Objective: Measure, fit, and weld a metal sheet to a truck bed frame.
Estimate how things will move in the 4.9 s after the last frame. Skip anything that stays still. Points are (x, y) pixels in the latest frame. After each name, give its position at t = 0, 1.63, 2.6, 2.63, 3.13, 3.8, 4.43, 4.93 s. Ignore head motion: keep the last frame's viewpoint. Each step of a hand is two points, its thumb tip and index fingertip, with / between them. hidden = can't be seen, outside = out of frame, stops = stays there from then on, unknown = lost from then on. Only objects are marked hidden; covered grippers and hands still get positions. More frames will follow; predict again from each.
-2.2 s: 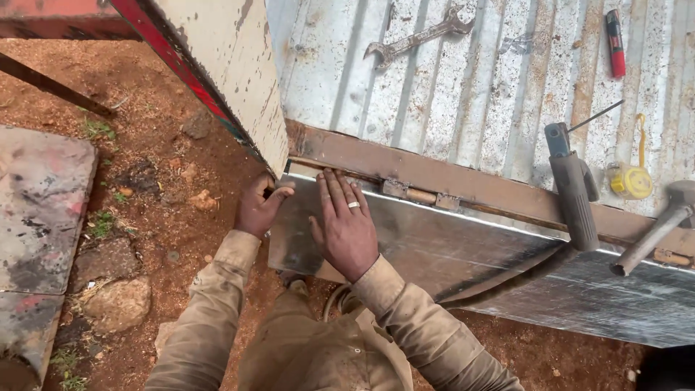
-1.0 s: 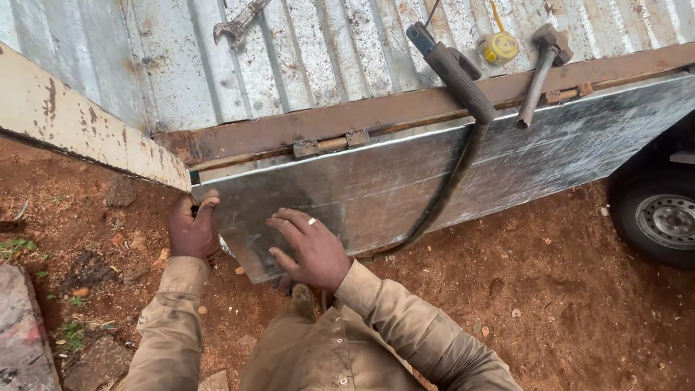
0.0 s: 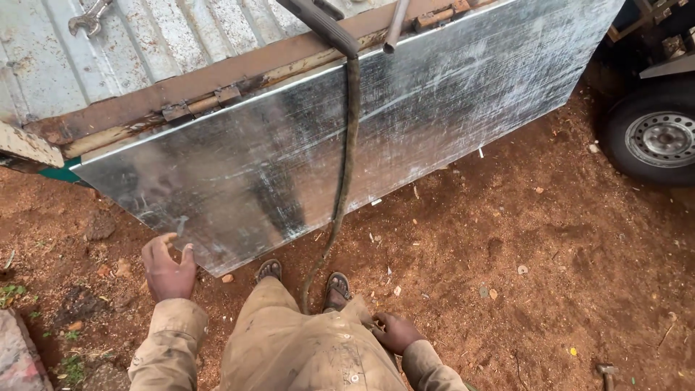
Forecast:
blue chisel: hidden outside outside outside outside (360, 323) (353, 296) (336, 326)
right hand: (373, 332)/(375, 318) (359, 377)/(358, 382) outside outside (574, 254)/(568, 262) outside outside/(288, 378) outside/(235, 366)

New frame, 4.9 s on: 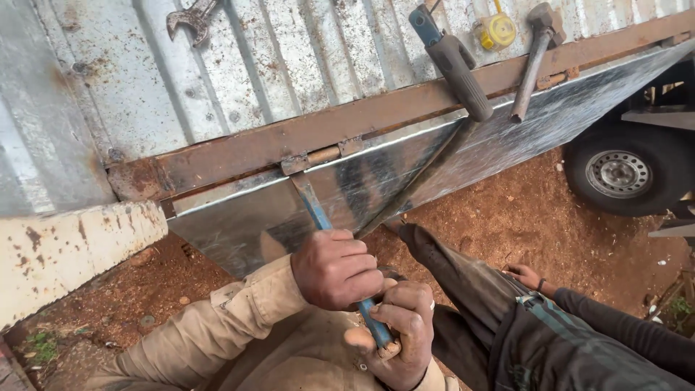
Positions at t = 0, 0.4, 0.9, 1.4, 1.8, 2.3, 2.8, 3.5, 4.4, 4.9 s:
blue chisel: (341, 264) (318, 273) (332, 255) (312, 228) (311, 225) (317, 223) (322, 234) (314, 262) (332, 320) (321, 315)
small sledgehammer with metal handle: (535, 59) (547, 69) (564, 158) (402, 369) (393, 358) (403, 333) (411, 363) (374, 244) (387, 263) (346, 218)
left hand: (375, 287)/(365, 281) (395, 286)/(354, 285) (397, 280)/(356, 280) (383, 281)/(353, 287) (378, 287)/(351, 294) (376, 278)/(346, 290) (377, 281)/(350, 294) (380, 295)/(342, 298) (363, 312)/(334, 302) (388, 290)/(343, 296)
right hand: (344, 344)/(377, 308) (522, 116)/(547, 112) (504, 194)/(510, 187) (487, 195)/(445, 207) (499, 112)/(448, 147) (501, 118)/(443, 157) (502, 120)/(448, 155) (494, 129)/(445, 162) (495, 144)/(443, 172) (443, 157)/(386, 179)

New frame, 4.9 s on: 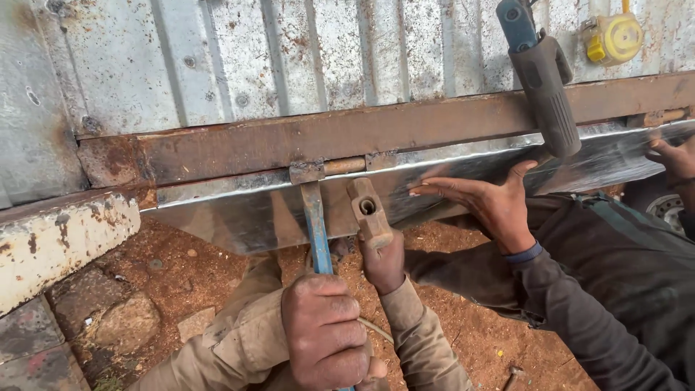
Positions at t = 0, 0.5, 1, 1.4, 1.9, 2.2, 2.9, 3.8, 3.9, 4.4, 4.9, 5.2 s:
blue chisel: (325, 288) (333, 314) (321, 333) (325, 328) (323, 332) (321, 328) (326, 323) (307, 329) (302, 325) (305, 340) (316, 337) (325, 340)
small sledgehammer with metal handle: (371, 217) outside outside outside outside outside (412, 279) (404, 178) (386, 141) (403, 125) (415, 138) (415, 138)
welding electrode holder with cable: (540, 78) (540, 78) (540, 78) (540, 78) (540, 78) (540, 78) (540, 78) (540, 78) (540, 78) (540, 78) (531, 98) (618, 157)
left hand: (398, 364)/(341, 349) (391, 352)/(342, 346) (381, 361)/(343, 358) (383, 362)/(343, 358) (379, 365)/(338, 362) (380, 365)/(336, 361) (385, 361)/(335, 349) (367, 381)/(318, 357) (362, 376)/(314, 359) outside/(315, 376) outside/(323, 378) outside/(334, 380)
right hand: (509, 167)/(431, 180) (535, 156)/(434, 171) (537, 152)/(436, 162) (538, 152)/(439, 164) (538, 152)/(438, 163) (535, 154)/(434, 164) (533, 155)/(430, 167) (387, 198)/(404, 186) (385, 185)/(406, 146) (414, 192)/(425, 155) (517, 147)/(556, 122) (580, 204)/(579, 178)

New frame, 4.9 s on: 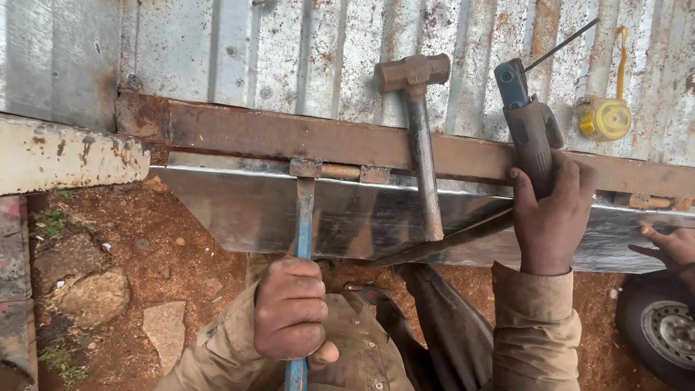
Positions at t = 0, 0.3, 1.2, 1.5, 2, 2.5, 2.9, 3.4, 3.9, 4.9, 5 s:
blue chisel: (301, 288) (308, 291) (291, 323) (290, 324) (286, 322) (282, 316) (274, 317) (285, 313) (291, 312) stops
welding electrode holder with cable: (532, 136) (601, 194) (405, 265) (405, 263) (405, 264) (405, 263) (405, 261) (412, 264) (415, 262) (424, 285) (430, 299)
left hand: (345, 355)/(297, 331) (354, 360)/(307, 335) (352, 363)/(312, 345) (355, 367)/(310, 345) (354, 367)/(304, 343) (350, 368)/(298, 343) (346, 370)/(298, 341) (358, 375)/(307, 351) (365, 383)/(316, 350) (361, 372)/(312, 350) (358, 367)/(308, 348)
right hand: (515, 177)/(551, 160) (564, 231)/(566, 211) (432, 274)/(397, 260) (430, 272)/(400, 261) (430, 274)/(400, 267) (428, 272)/(399, 262) (430, 269)/(398, 260) (439, 273)/(409, 266) (442, 271)/(412, 268) (446, 304)/(411, 284) (452, 320)/(416, 299)

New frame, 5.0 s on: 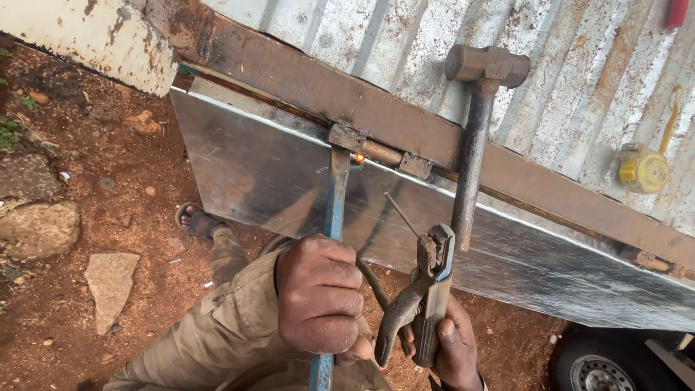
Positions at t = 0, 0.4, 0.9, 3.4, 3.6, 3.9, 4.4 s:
blue chisel: (331, 274) (325, 271) (335, 282) outside stops
welding electrode holder with cable: (433, 295) (419, 311) (410, 319) (444, 294) (425, 294) (413, 330) (428, 330)
left hand: (379, 345)/(321, 317) (375, 342)/(332, 311) (376, 330)/(343, 314) unknown
right hand: (450, 320)/(412, 294) (437, 336)/(405, 309) (421, 341)/(401, 321) (436, 308)/(429, 293) (418, 310)/(413, 291) (399, 342)/(405, 323) (407, 337)/(418, 321)

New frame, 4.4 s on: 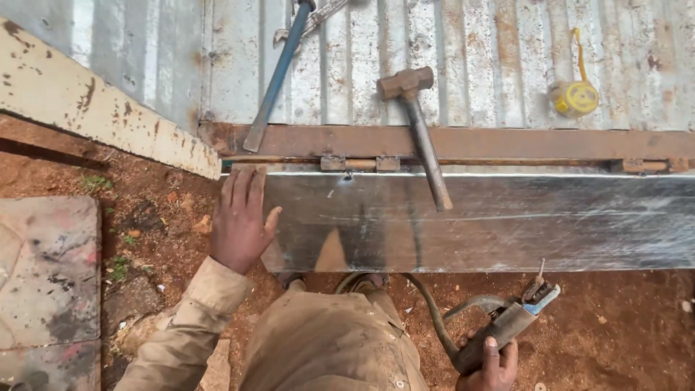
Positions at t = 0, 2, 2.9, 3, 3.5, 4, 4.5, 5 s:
welding electrode holder with cable: (507, 326) hidden (299, 196) (298, 195) (296, 194) (295, 196) (282, 203) (298, 196)
left hand: (276, 206)/(253, 165) (263, 215)/(254, 227) (259, 221)/(251, 241) stops

